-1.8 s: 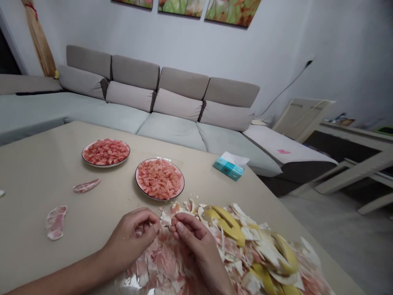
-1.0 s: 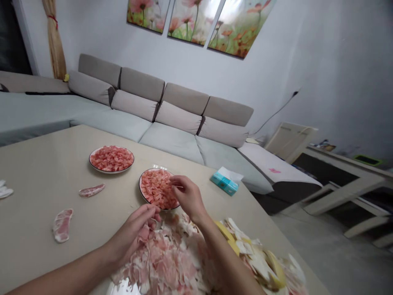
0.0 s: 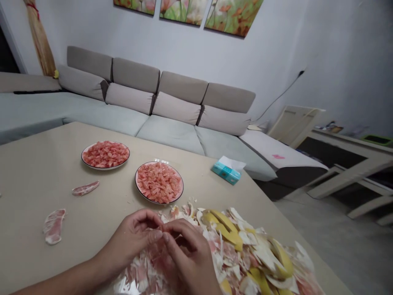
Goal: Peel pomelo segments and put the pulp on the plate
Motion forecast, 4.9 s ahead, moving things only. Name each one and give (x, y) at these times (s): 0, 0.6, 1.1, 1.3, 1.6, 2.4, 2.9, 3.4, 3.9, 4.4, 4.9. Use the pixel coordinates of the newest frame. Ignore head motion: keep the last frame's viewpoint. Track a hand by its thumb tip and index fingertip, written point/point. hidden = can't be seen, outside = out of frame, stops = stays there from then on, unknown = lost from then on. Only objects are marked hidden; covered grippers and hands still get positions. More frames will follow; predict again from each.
partly peeled pomelo piece: (162, 229) (161, 231) (163, 225) (163, 227) (162, 231) (160, 232) (158, 235) (147, 228) (161, 238) (165, 232) (165, 236)
left hand: (164, 232)/(162, 226) (162, 227)/(162, 219) (160, 220)/(162, 218) (164, 229)/(163, 222) (162, 233)/(163, 231) (159, 229)/(162, 231) (159, 235)/(162, 237) (144, 202)/(158, 205) (156, 215)/(172, 223) (165, 231)/(163, 228) (168, 240)/(167, 236)
right hand: (165, 233)/(161, 232) (168, 231)/(167, 235) (170, 225)/(170, 224) (167, 230)/(165, 231) (170, 234)/(164, 234) (168, 235)/(163, 235) (174, 188)/(167, 186) (166, 218)/(160, 212) (170, 238)/(163, 239) (169, 235)/(165, 232) (169, 237)/(165, 241)

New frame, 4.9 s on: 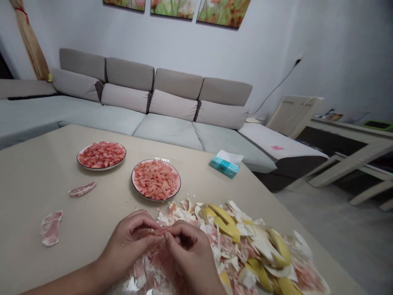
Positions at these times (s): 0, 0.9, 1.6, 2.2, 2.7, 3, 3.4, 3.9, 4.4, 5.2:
partly peeled pomelo piece: (160, 232) (157, 233) (161, 234) (160, 227) (150, 215) (148, 215) (155, 227) (152, 219) (160, 225) (161, 231)
left hand: (162, 236)/(161, 232) (164, 237)/(159, 231) (162, 235)/(158, 232) (160, 228)/(155, 226) (151, 213)/(150, 211) (150, 214)/(151, 212) (157, 222)/(154, 221) (154, 217)/(155, 215) (159, 223)/(159, 221) (162, 231)/(165, 226)
right hand: (164, 232)/(160, 236) (159, 238)/(160, 236) (159, 238)/(160, 235) (167, 228)/(162, 229) (167, 186)/(159, 183) (164, 175)/(158, 175) (169, 197)/(163, 198) (166, 212)/(160, 214) (170, 230)/(162, 231) (169, 236)/(161, 238)

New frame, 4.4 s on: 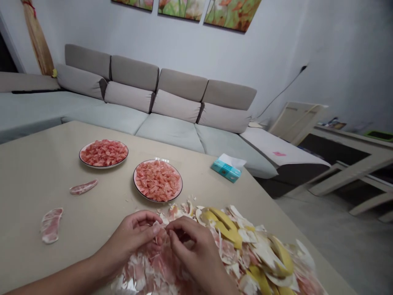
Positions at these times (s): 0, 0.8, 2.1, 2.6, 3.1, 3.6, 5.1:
partly peeled pomelo piece: (163, 228) (163, 234) (163, 234) (164, 238) (165, 237) (164, 239) (155, 227)
left hand: (162, 226)/(162, 223) (165, 233)/(167, 229) (163, 232)/(160, 229) (166, 245)/(165, 230) (168, 242)/(167, 229) (164, 238)/(161, 234) (160, 228)/(159, 221)
right hand: (173, 233)/(165, 234) (171, 239)/(164, 240) (169, 242)/(163, 237) (172, 246)/(165, 247) (172, 241)/(166, 243) (167, 242)/(162, 240) (168, 188)/(167, 187)

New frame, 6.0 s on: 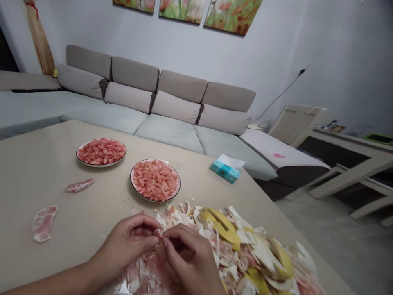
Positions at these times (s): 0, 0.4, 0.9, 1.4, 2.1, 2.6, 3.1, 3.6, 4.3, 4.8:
partly peeled pomelo piece: (159, 235) (160, 241) (162, 236) (160, 237) (159, 234) (160, 237) (163, 246) (160, 245) (161, 250) (162, 242)
left hand: (160, 240)/(160, 229) (161, 246)/(159, 233) (159, 239)/(162, 228) (160, 239)/(157, 228) (158, 233)/(156, 224) (160, 237)/(158, 230) (161, 245)/(161, 236) (160, 246)/(160, 235) (162, 254)/(161, 242) (161, 237)/(164, 234)
right hand: (166, 239)/(160, 242) (165, 239)/(163, 247) (170, 233)/(167, 239) (171, 235)/(167, 244) (173, 237)/(172, 242) (171, 246)/(160, 238) (172, 248)/(165, 251) (172, 247)/(163, 242) (172, 249)/(164, 250) (170, 246)/(162, 248)

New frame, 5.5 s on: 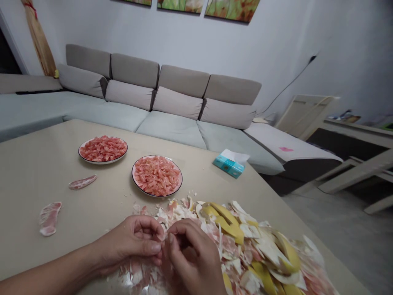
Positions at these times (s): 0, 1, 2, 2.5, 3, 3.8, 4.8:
partly peeled pomelo piece: (164, 242) (163, 235) (158, 226) (156, 237) (142, 200) (145, 176) hidden
left hand: (163, 249)/(162, 239) (162, 237)/(160, 228) (158, 224)/(157, 221) (158, 234)/(157, 230) (142, 199)/(141, 193) (147, 175)/(148, 175) (151, 153)/(151, 149)
right hand: (175, 237)/(169, 241) (173, 234)/(171, 239) (170, 234)/(170, 235) (157, 246)/(158, 243) (157, 174)/(157, 170) (158, 175)/(158, 179) (174, 175)/(169, 178)

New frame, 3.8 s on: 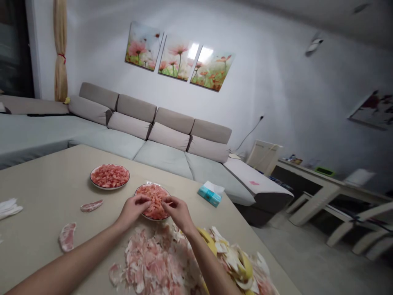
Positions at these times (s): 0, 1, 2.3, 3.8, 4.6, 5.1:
narrow pomelo segment with white membrane: (91, 206) (91, 206) (135, 210) (157, 239) (152, 235) (156, 243)
left hand: (153, 201)/(152, 201) (153, 183)/(153, 179) (143, 220)/(141, 209) (162, 234)/(165, 227) (156, 225)/(159, 226) (161, 232)/(163, 231)
right hand: (160, 201)/(160, 204) (171, 201)/(167, 204) (167, 226)/(165, 225) (181, 233)/(183, 247) (160, 246)/(156, 240) (167, 245)/(164, 250)

